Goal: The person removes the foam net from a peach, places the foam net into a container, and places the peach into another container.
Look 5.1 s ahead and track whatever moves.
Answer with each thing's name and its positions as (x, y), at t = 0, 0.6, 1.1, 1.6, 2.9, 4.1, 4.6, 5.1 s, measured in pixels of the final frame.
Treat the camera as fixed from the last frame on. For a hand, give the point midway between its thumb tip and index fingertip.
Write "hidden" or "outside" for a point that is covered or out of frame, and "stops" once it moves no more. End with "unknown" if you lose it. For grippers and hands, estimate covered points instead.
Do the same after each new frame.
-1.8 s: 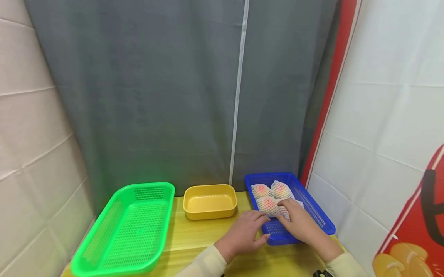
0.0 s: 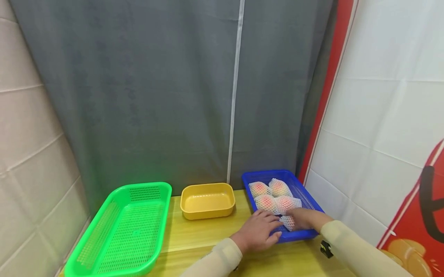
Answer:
pink-orange peach: hidden hidden (294, 212) (289, 209) (237, 216) (214, 241) (211, 242) (214, 238)
white foam net: hidden hidden (292, 213) (287, 210) (233, 215) (211, 241) (208, 242) (211, 238)
left hand: (283, 230) (283, 232) (283, 232) (281, 230) (205, 219) (201, 222) (201, 223) (197, 223)

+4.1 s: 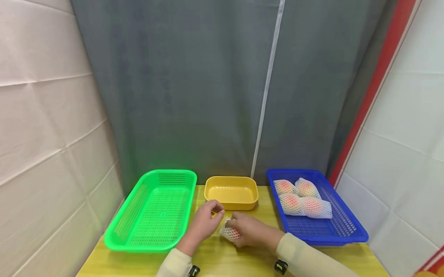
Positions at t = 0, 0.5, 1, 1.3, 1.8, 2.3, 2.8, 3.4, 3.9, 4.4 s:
pink-orange peach: (235, 234) (232, 234) (236, 231) (236, 231) (235, 230) (236, 228) (240, 211) (241, 209) (241, 212) (239, 212)
white foam net: (232, 233) (229, 234) (233, 231) (233, 231) (232, 230) (233, 228) (237, 211) (238, 209) (237, 212) (236, 212)
left hand: (224, 213) (223, 215) (219, 214) (219, 217) (217, 218) (219, 217) (216, 207) (224, 210) (229, 213) (228, 214)
right hand: (231, 239) (225, 242) (232, 222) (238, 224) (232, 230) (232, 230) (237, 213) (238, 210) (236, 214) (233, 214)

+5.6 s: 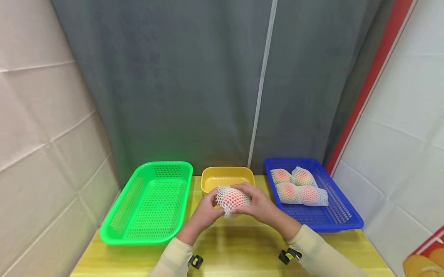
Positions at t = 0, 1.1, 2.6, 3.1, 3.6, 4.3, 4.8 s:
pink-orange peach: (232, 199) (224, 199) (222, 198) stops
white foam net: (232, 199) (233, 198) (242, 193) (237, 178) (233, 169) (231, 171) (231, 179)
left hand: (227, 203) (224, 200) (223, 197) (221, 198) stops
right hand: (230, 201) (237, 201) (247, 194) (243, 178) (239, 169) (237, 172) (235, 184)

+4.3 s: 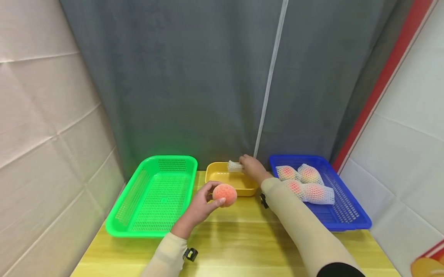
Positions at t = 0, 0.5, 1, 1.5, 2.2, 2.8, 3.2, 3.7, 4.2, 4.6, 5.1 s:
pink-orange peach: (225, 195) (223, 195) (221, 195) (218, 195) (211, 191) (195, 182) (182, 172) (165, 164) (155, 161) (157, 166) (159, 170)
white foam net: (236, 167) (236, 175) (235, 179) (234, 179) (241, 179) stops
left hand: (224, 194) (223, 194) (221, 194) (218, 195) (212, 190) (195, 181) (180, 169) (161, 161) (149, 159) (152, 164) (154, 170)
right hand: (242, 168) (239, 180) (240, 181) (239, 180) (237, 199) (247, 225) (243, 229) (245, 232) (245, 235) stops

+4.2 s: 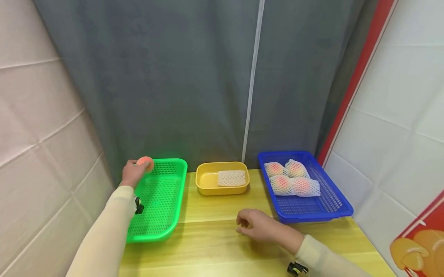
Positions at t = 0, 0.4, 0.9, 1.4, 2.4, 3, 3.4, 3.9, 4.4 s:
pink-orange peach: (145, 165) (147, 170) (149, 173) stops
left hand: (139, 163) (142, 168) (144, 174) (144, 175) (144, 175) (149, 167) (177, 171) (209, 192) (220, 210)
right hand: (238, 231) (237, 233) (238, 233) (236, 235) (234, 239) (234, 235) (233, 232) (236, 226) (237, 224)

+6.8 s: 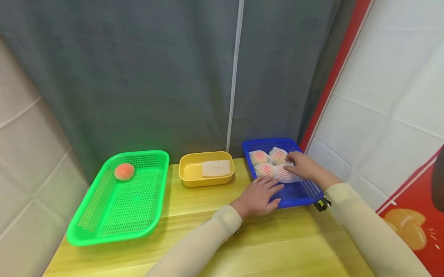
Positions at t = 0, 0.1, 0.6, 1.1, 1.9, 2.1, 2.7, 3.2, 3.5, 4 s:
peach wrapped in white foam net: (286, 173) (286, 173) (286, 173) (285, 173) (286, 170) (286, 168) (285, 162) (284, 158) (277, 164) (250, 175)
left hand: (283, 194) (283, 195) (282, 196) (281, 198) (281, 199) (280, 199) (281, 199) (281, 199) (273, 191) (223, 184)
right hand: (286, 166) (284, 165) (279, 175) (280, 178) (286, 171) unknown

